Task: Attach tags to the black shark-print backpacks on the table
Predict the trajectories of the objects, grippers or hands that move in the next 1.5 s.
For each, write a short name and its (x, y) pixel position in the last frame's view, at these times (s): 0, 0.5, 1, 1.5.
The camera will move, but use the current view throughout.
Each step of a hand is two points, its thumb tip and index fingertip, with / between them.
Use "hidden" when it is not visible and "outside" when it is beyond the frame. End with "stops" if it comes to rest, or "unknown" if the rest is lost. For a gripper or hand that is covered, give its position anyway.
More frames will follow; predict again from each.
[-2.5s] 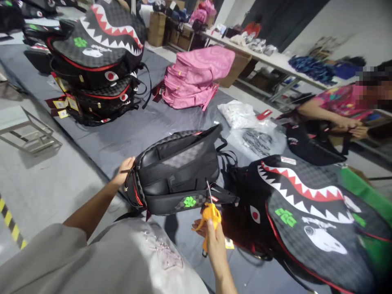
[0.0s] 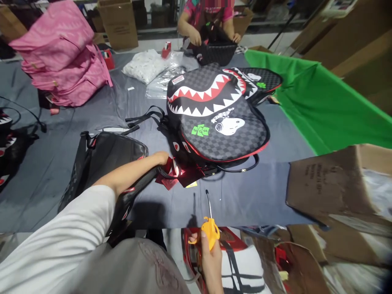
orange tagging gun: (209, 231) outside outside hidden
dark red hang tag: (168, 172) (267, 247) (294, 190) (258, 196)
left hand: (169, 163)/(168, 160) (255, 211)/(257, 216) (274, 184)/(267, 182) (180, 188)/(183, 182)
right hand: (200, 231)/(199, 232) (238, 287)/(230, 284) outside unknown

